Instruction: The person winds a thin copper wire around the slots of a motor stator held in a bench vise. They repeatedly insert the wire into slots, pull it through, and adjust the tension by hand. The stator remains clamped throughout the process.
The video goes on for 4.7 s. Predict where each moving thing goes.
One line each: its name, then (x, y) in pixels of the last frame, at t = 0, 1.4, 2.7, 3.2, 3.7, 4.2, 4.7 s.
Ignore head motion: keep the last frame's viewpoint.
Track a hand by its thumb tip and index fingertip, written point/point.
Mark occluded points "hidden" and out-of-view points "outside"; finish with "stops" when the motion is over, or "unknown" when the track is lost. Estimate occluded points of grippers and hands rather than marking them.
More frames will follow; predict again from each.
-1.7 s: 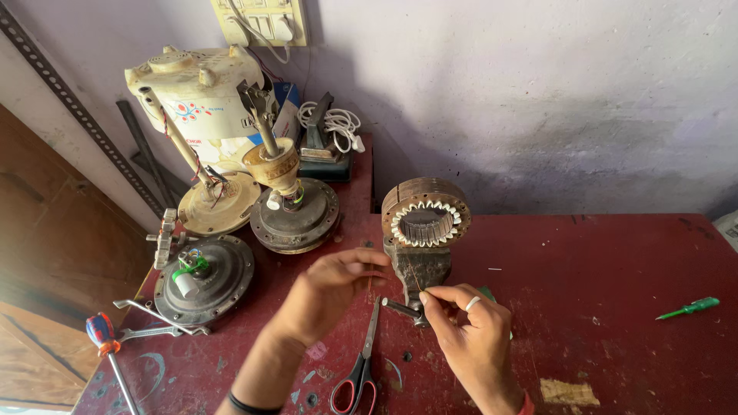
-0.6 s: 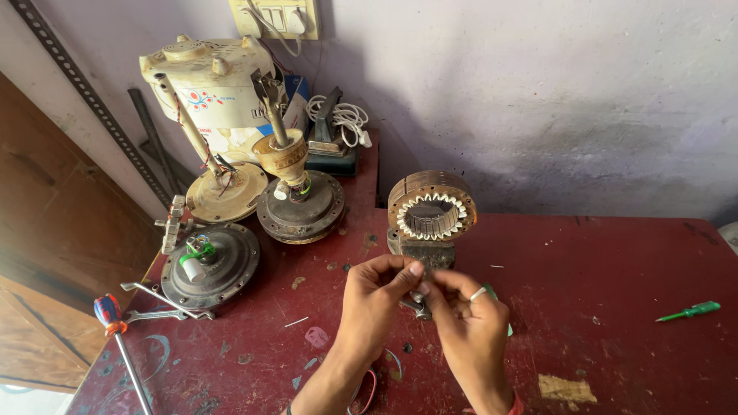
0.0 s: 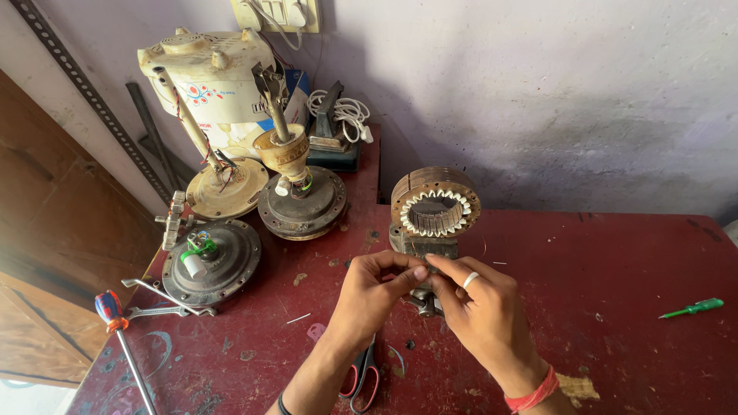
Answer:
thin copper wire: (424, 269) (425, 268) (424, 242) (427, 233) (423, 243) (422, 245) (421, 257)
left hand: (425, 271)/(429, 268) (405, 253)/(421, 250) (384, 226)/(405, 193) (381, 181)/(420, 183) (396, 187)/(422, 201) (391, 222)/(408, 221) (425, 236)/(424, 207)
right hand: (434, 280)/(430, 254) (433, 288)/(437, 276) (423, 252)/(425, 255) (423, 253)/(424, 265) (418, 259)/(423, 262) (417, 259)/(423, 268) (435, 250)/(441, 241)

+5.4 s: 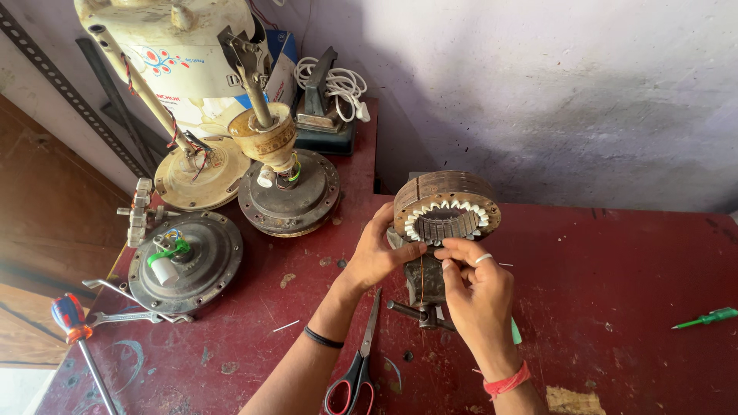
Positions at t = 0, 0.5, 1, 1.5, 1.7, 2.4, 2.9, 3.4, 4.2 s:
left hand: (425, 250)/(420, 208) (425, 247)/(419, 210) (428, 249)/(420, 205) (439, 261)/(424, 205) (443, 265)/(428, 207) (434, 258)/(427, 214) stops
right hand: (447, 264)/(445, 243) (449, 250)/(459, 244) (453, 246)/(452, 254) (471, 253)/(506, 207) (443, 257)/(473, 193) (445, 244)/(447, 206) (446, 253)/(446, 205) (453, 256)/(446, 211) (453, 260)/(446, 221)

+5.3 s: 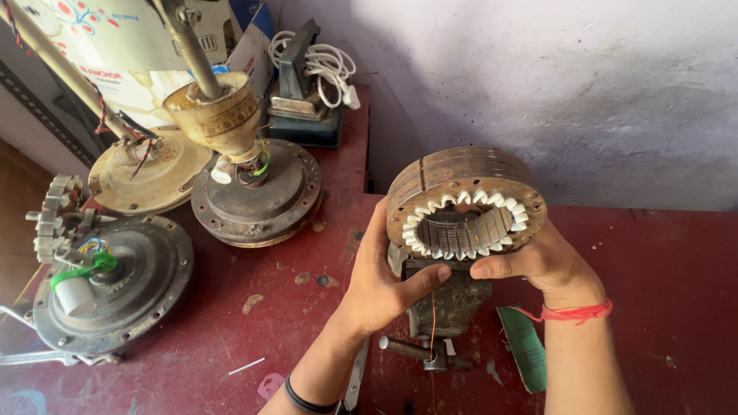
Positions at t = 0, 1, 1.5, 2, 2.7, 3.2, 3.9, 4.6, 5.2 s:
left hand: (451, 271)/(423, 192) (449, 271)/(425, 195) (445, 265)/(427, 199) (443, 270)/(428, 198) (441, 266)/(423, 199) (439, 268)/(427, 198) (442, 268)/(426, 200) (432, 271)/(426, 202) (430, 258)/(427, 210)
right hand: (481, 269)/(467, 206) (480, 283)/(477, 195) (478, 275)/(472, 198) (470, 275)/(466, 203) (476, 273)/(471, 198) (508, 265)/(529, 256) (484, 257)/(498, 248) (449, 351)/(444, 270) (463, 337)/(458, 265)

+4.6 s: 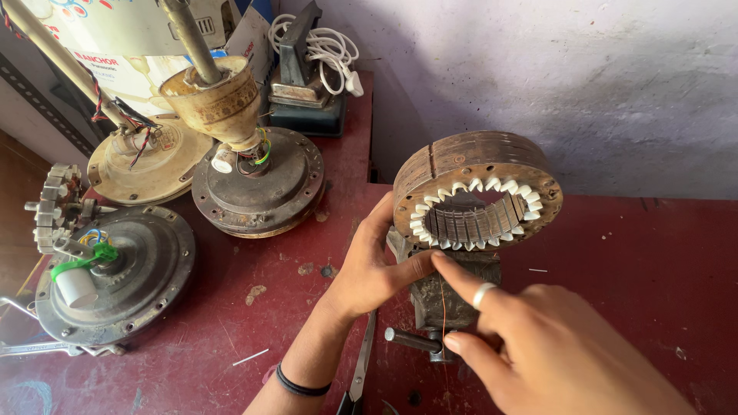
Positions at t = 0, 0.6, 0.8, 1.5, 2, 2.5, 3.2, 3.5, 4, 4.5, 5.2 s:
left hand: (439, 262)/(432, 191) (436, 248)/(433, 199) (433, 249)/(432, 201) stops
right hand: (457, 343)/(451, 261) (471, 329)/(465, 256) (474, 336)/(466, 255) (482, 328)/(486, 243) (521, 334)/(521, 247) (535, 325)/(539, 239) (536, 308)/(551, 223) (538, 308)/(552, 219) (515, 302)/(528, 208) (489, 301)/(504, 209) (460, 307)/(467, 213)

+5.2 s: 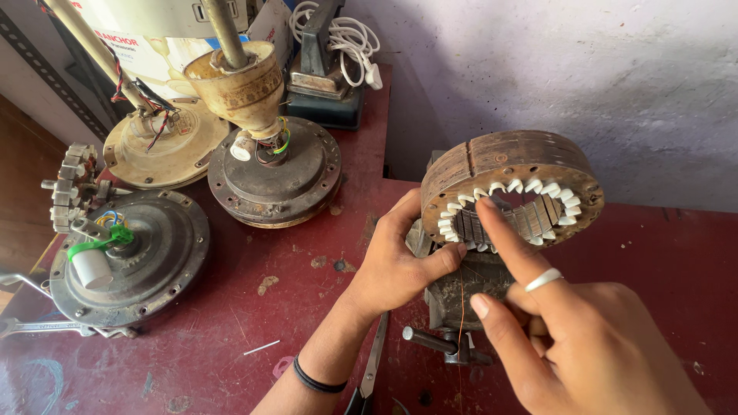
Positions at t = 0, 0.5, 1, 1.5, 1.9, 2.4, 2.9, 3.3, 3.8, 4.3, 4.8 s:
right hand: (487, 310)/(499, 214) (472, 311)/(474, 220) (471, 318)/(460, 228) (473, 326)/(458, 239) (473, 325)/(465, 239) (472, 326)/(464, 242) (572, 290)/(572, 280) (544, 267)/(559, 265) (527, 266)/(547, 247) (508, 260)/(510, 206) (510, 277)/(505, 205)

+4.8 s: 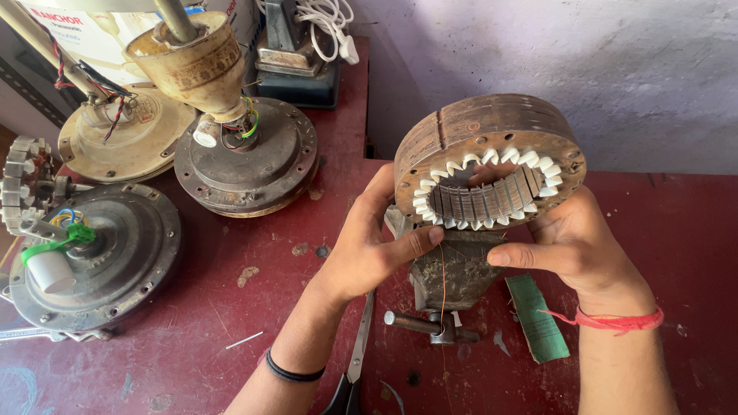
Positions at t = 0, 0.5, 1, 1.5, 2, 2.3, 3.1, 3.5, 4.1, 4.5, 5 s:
thin copper wire: (444, 277) (447, 267) (449, 265) (463, 271) (483, 216) (468, 214) (462, 231) (437, 253) (454, 236) (462, 239) (471, 264)
left hand: (439, 238)/(434, 173) (425, 217)/(395, 171) (443, 232)/(425, 240) (457, 243)/(448, 243) (485, 227)/(500, 212) (473, 223)/(500, 235) (459, 242)/(491, 263) (456, 285)/(444, 261) (463, 243)/(497, 255) (472, 245)/(496, 240) (439, 224)/(489, 244)
right hand: (493, 257)/(486, 181) (555, 204)/(525, 150) (492, 233)/(492, 165) (502, 249)/(483, 166) (515, 231)/(496, 158) (527, 228)/(496, 182) (507, 226)/(502, 144) (496, 219)/(497, 137) (519, 228)/(490, 170) (504, 219)/(496, 134) (492, 234)/(481, 169)

